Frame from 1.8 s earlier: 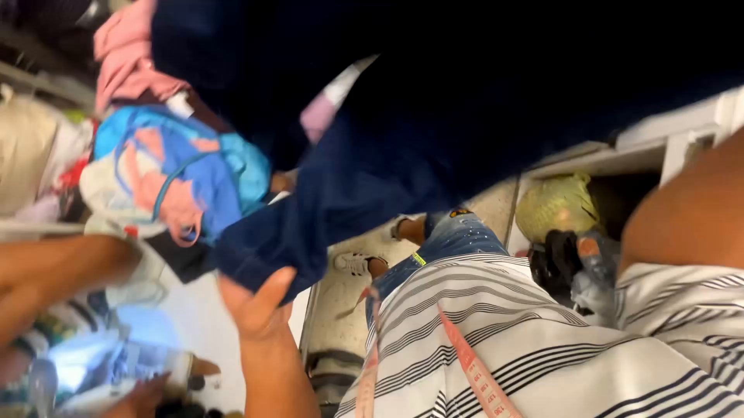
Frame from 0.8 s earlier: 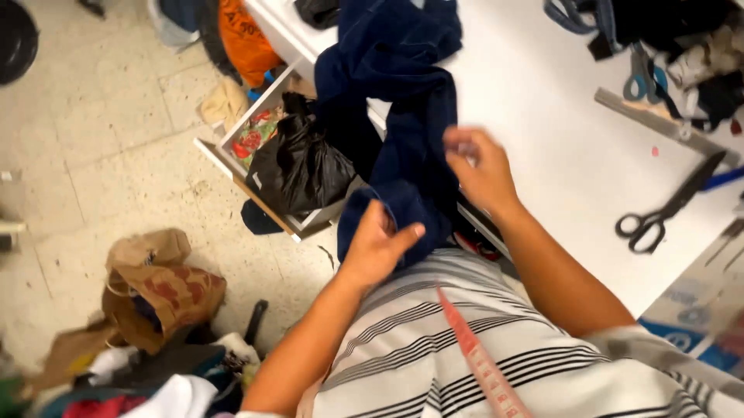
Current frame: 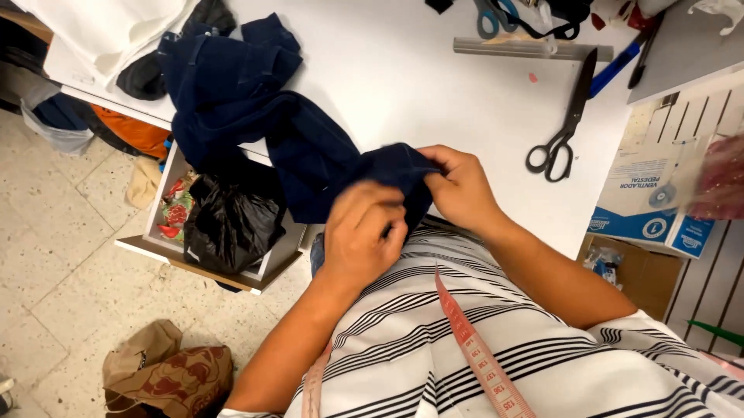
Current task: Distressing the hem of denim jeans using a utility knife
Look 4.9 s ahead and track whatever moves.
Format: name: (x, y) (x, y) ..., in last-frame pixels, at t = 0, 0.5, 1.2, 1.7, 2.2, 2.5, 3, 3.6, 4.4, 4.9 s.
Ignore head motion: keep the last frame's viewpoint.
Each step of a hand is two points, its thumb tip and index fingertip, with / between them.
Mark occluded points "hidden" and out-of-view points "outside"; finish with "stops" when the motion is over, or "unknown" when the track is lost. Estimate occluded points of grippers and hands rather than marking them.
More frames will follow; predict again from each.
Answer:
dark blue denim jeans: (296, 128) (327, 130) (327, 146) (327, 159) (336, 148) (355, 148) (361, 165) (375, 168) (364, 160) (368, 162)
blue utility knife: (615, 67) (615, 67) hidden hidden (569, 81) (585, 198) (530, 220) (532, 185) (558, 185) (559, 197)
left hand: (401, 210)/(405, 214) (349, 213)/(355, 196) (430, 208)/(429, 176) (420, 188)/(422, 200) (404, 179)/(404, 176) (420, 182)/(421, 178) (430, 205)/(433, 199) (440, 211)/(435, 202) (470, 215)/(463, 154) (469, 217)/(468, 161)
right hand: (430, 175)/(406, 159) (453, 120)/(467, 136) unknown

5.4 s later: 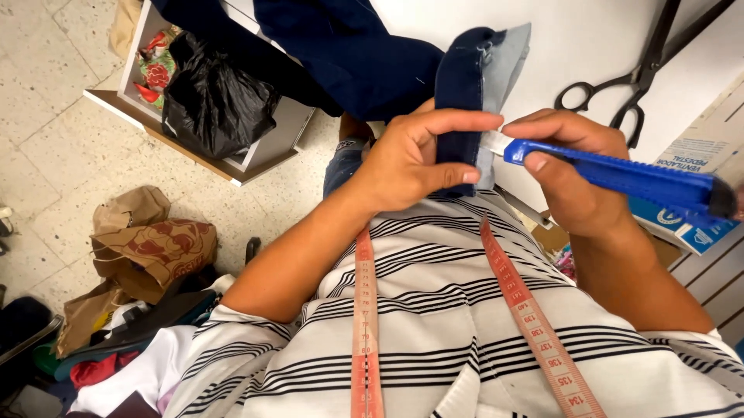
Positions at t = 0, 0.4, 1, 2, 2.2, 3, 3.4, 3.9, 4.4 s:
dark blue denim jeans: (366, 64) (363, 63) (347, 51) (299, 34) (307, 46) (331, 58) (324, 54) (319, 40) (316, 44)
blue utility knife: (616, 174) (600, 205) (592, 134) (537, 91) (592, 13) (591, 139) (596, 104) (603, 123) (551, 93)
left hand: (482, 171)/(492, 122) (480, 181)/(492, 89) (467, 121)/(414, 12) (337, 101)/(340, 83) (365, 147)/(374, 141) (428, 91)/(450, 91) (447, 98)/(443, 52) (467, 140)/(485, 73) (460, 112)/(456, 50)
right hand: (528, 152)/(511, 131) (525, 179)/(505, 157) (532, 108)/(515, 83) (440, 6)/(486, 45) outside (527, 106)/(510, 96) (513, 105)/(493, 94) (513, 117)/(498, 102) (498, 70)/(514, 60)

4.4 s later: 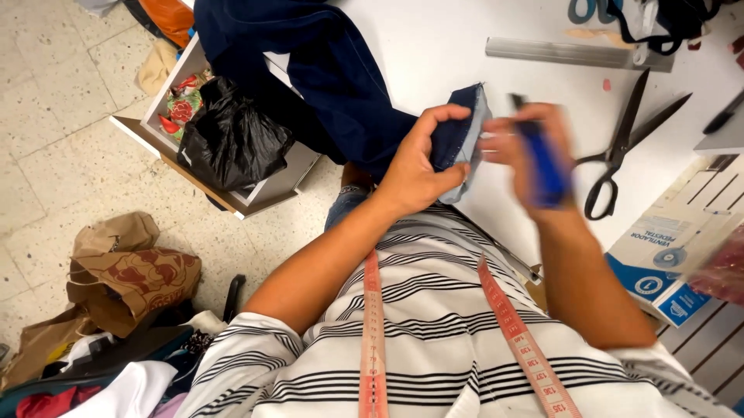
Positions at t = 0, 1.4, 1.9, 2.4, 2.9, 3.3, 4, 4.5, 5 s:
blue utility knife: (539, 157) (528, 236) (553, 221) (589, 199) (509, 186) (556, 177) (568, 247) (570, 250) (589, 229)
left hand: (464, 165)/(464, 115) (430, 166)/(435, 192) (416, 179)/(428, 205) (417, 177)/(430, 165) (423, 127)/(413, 174) (441, 142)/(450, 173) (466, 174)/(470, 203) (462, 184)/(463, 214) (446, 200)/(450, 228)
right hand: (497, 134)/(509, 128) (481, 188)/(488, 181) (504, 195)/(509, 174) (560, 171)/(536, 147) (444, 125)/(473, 128) (495, 143)/(502, 112) (513, 203)/(539, 191) (525, 218)/(551, 209) (541, 200)/(560, 185)

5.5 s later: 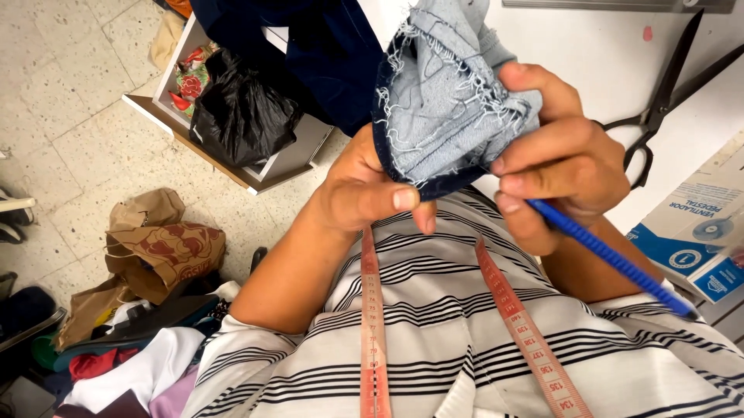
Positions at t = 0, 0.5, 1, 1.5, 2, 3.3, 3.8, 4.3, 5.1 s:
dark blue denim jeans: (343, 64) (341, 70) (334, 70) (336, 78) (339, 68) (349, 88) (345, 93) (349, 93) (334, 79)
blue utility knife: (593, 244) (582, 86) (545, 114) (587, 117) (583, 132) (573, 159) (577, 125) (593, 152) (523, 108)
left hand: (419, 200)/(435, 223) (473, 56)/(446, 24) (436, 91)/(409, 61) (460, 142)/(459, 117) (465, 141)/(476, 59) (446, 130)/(465, 47) (463, 127)/(475, 75) (462, 151)/(476, 57) (408, 98)/(418, 138)
right hand: (515, 192)/(516, 184) (487, 126)/(471, 119) (472, 150)/(463, 147) (470, 125)/(473, 112) (504, 114)/(491, 103) (499, 140)/(489, 129) (506, 108)/(494, 96) (511, 136)/(502, 122) (476, 70)/(508, 59)

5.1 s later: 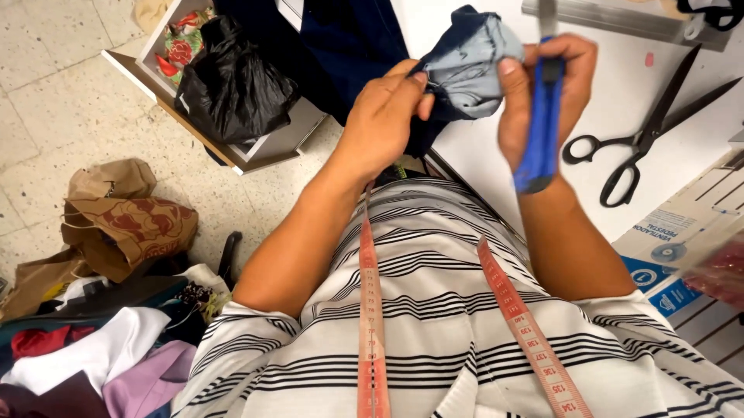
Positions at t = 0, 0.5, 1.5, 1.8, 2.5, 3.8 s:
dark blue denim jeans: (355, 52) (363, 55) (375, 46) (380, 46) (350, 10) outside
blue utility knife: (543, 104) (572, 187) (577, 195) (625, 190) (527, 131) (548, 113)
left hand: (428, 82)/(432, 125) (467, 94)/(474, 135) (471, 137)/(454, 177) (452, 160)/(449, 194) (461, 70)/(444, 81) (428, 68)/(439, 108)
right hand: (501, 61)/(535, 54) (529, 133)/(546, 125) (518, 151)/(541, 143) (572, 156)/(578, 142) (484, 60)/(518, 54) (499, 31)/(539, 36)

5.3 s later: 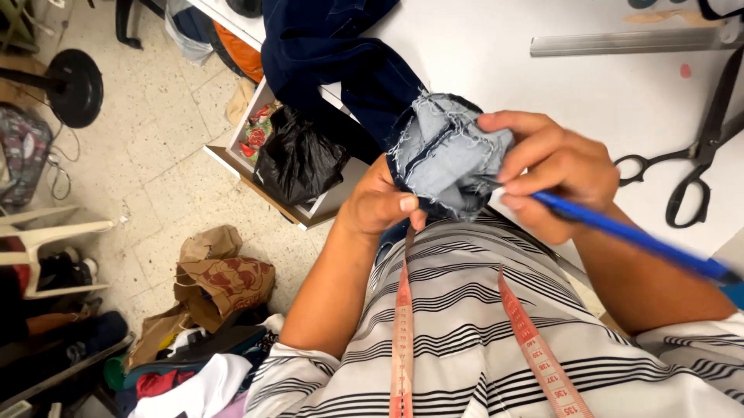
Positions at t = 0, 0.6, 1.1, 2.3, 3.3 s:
dark blue denim jeans: (372, 87) (380, 90) (386, 115) (390, 113) (374, 71)
blue utility knife: (616, 230) (519, 193) (502, 162) (685, 157) (539, 236)
left hand: (417, 206)/(423, 220) (410, 215)/(416, 207) (320, 226)/(325, 207) (443, 173)/(449, 153) (434, 175)/(439, 168)
right hand: (507, 189)/(512, 186) (445, 200)/(452, 171) (481, 126)/(494, 118) (620, 125)/(577, 76) (499, 178)/(487, 142)

